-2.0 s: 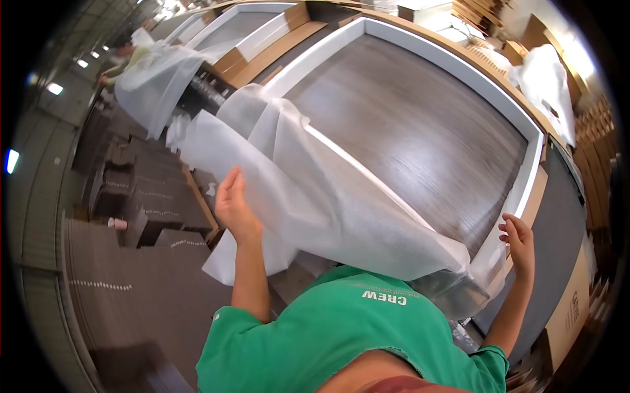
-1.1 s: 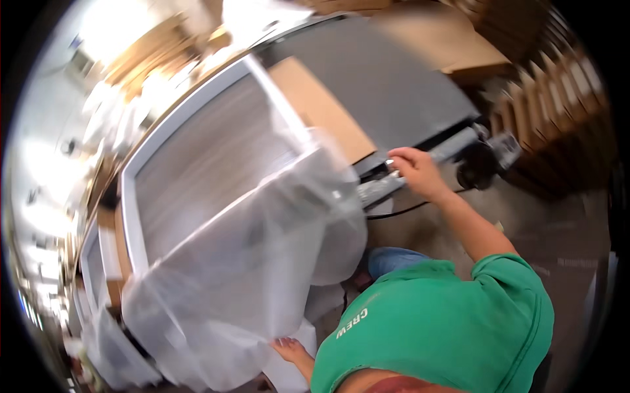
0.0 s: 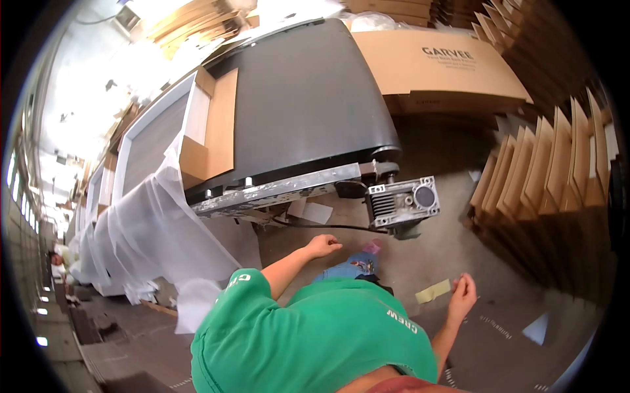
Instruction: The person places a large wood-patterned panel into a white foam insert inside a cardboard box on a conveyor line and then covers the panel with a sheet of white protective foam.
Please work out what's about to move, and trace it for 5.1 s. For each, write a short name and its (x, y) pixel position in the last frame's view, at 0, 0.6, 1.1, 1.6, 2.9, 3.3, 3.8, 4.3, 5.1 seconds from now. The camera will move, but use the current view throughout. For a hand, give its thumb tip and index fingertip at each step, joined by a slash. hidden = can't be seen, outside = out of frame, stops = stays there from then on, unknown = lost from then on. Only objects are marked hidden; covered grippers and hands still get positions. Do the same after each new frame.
left hand: (341, 246)/(337, 242) (372, 239)/(365, 240) (362, 288)/(355, 293) (237, 182)/(234, 183) (194, 152)/(182, 155) (196, 143)/(176, 137) (342, 194)/(334, 189) (435, 146)/(425, 139) (451, 160)/(445, 163)
right hand: (465, 280)/(464, 274) (464, 283)/(464, 282) (491, 205)/(491, 208) (477, 191)/(476, 191) (371, 124)/(375, 108) (367, 127)/(372, 112) (471, 227)/(473, 223) (462, 276)/(461, 274) (491, 119)/(492, 105)

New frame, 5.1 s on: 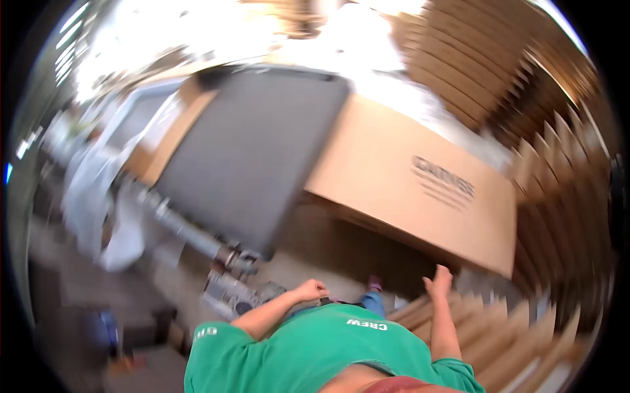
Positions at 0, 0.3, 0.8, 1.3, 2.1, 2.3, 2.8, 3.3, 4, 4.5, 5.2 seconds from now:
GARVEE cardboard box with white foam insert: (418, 187) (411, 189) (425, 184) (442, 186) (425, 81) (389, 72) (297, 138) (296, 138) (292, 134) (285, 127) (263, 137)
left hand: (328, 293)/(326, 291) (287, 278)/(286, 283) (368, 266)/(365, 274) (475, 236)/(471, 219) (481, 196)/(493, 182) (420, 166)/(433, 144) (283, 223)/(290, 220) (264, 359)/(267, 356) (216, 348)/(219, 346) (175, 310)/(179, 308) (149, 187)/(141, 170)
right hand: (426, 279)/(440, 265) (434, 258)/(438, 250) (469, 240)/(471, 237) (525, 182)/(537, 193) unknown

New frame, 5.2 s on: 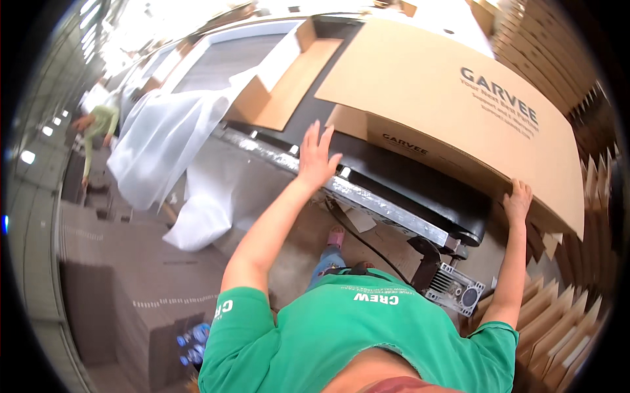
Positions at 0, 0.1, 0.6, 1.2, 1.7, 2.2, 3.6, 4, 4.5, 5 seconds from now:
GARVEE cardboard box with white foam insert: (458, 118) (460, 115) (437, 84) (447, 51) (449, 76) (450, 79) (444, 133) (394, 142) (370, 156) (370, 156)
left hand: (338, 156)/(331, 128) (346, 134)/(348, 107) (345, 91)/(355, 81) (395, 140)/(402, 113) (380, 144)/(390, 126) (376, 139)/(389, 127) (378, 174)/(382, 170) (366, 199)/(365, 177) (282, 303)/(277, 303) (296, 329)/(293, 332)
right hand: (508, 195)/(513, 180) (510, 199)/(517, 182) (479, 170)/(478, 175) (495, 13)/outside (440, 36)/(449, 26) (438, 48)/(437, 35) (504, 205)/(507, 207) (399, 158)/(398, 149) (284, 250)/(276, 247) (303, 254)/(300, 254)

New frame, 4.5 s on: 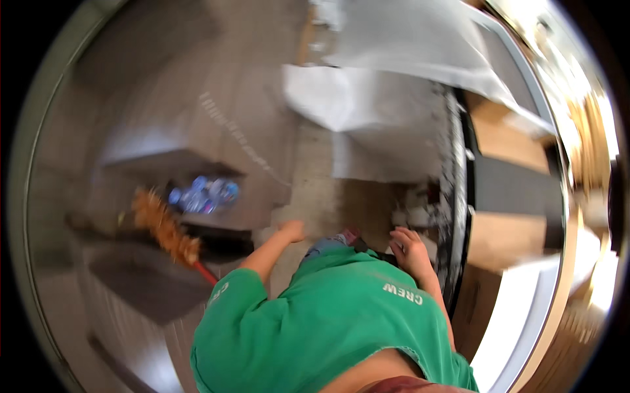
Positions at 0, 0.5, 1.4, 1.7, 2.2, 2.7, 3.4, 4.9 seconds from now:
large wood-patterned panel: hidden outside outside outside outside outside outside (241, 284)
left hand: (307, 237)/(301, 228) (299, 277)/(291, 272) outside outside outside outside outside outside/(184, 384)
right hand: (394, 244)/(395, 234) (380, 246)/(377, 241) (137, 319)/(136, 316) outside outside outside (136, 347)/(138, 345) (442, 109)/(439, 118)

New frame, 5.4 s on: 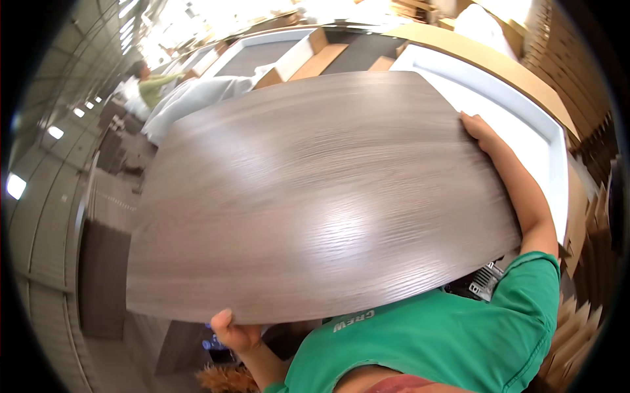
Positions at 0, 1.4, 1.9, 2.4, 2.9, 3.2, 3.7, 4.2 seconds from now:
large wood-patterned panel: (320, 196) (469, 123) (361, 98) stops
left hand: (218, 312)/(224, 285) (436, 126)/(440, 136) (436, 130)/(437, 129) (304, 245)/(307, 245) (267, 259)/(269, 262) (247, 250)/(249, 254) (221, 235)/(217, 238) (215, 232)/(214, 233)
right hand: (463, 111)/(464, 125) (564, 157)/(565, 167) (515, 171)/(518, 167) (478, 146)/(478, 140) (328, 146)/(323, 137) (290, 186)/(285, 182) (259, 172)/(257, 169) (253, 199)/(251, 198)

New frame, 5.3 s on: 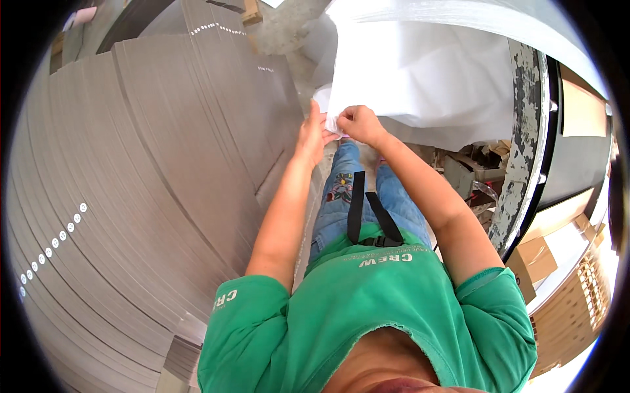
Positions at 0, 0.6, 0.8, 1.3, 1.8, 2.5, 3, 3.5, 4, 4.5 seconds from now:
white protective foam sheet: (408, 74) (406, 72) (401, 72) (377, 82) (395, 123) (419, 140) (433, 212) (472, 297) (513, 240) (518, 248)
left hand: (312, 101)/(332, 114) (333, 120)/(333, 120) (323, 117)/(321, 119) (246, 56)/(244, 58) (444, 253)/(461, 203) (518, 291)/(519, 266) (484, 292)/(480, 282) (527, 358)/(530, 346) (578, 306)/(584, 285) (576, 266)/(582, 248)
right hand: (341, 120)/(342, 121) (347, 120)/(344, 126) (354, 117)/(353, 124) (466, 133)/(462, 134) (534, 251)/(535, 232) (432, 215)/(437, 209) (410, 332)/(413, 327) outside (531, 333)/(533, 334) (512, 329)/(514, 329)

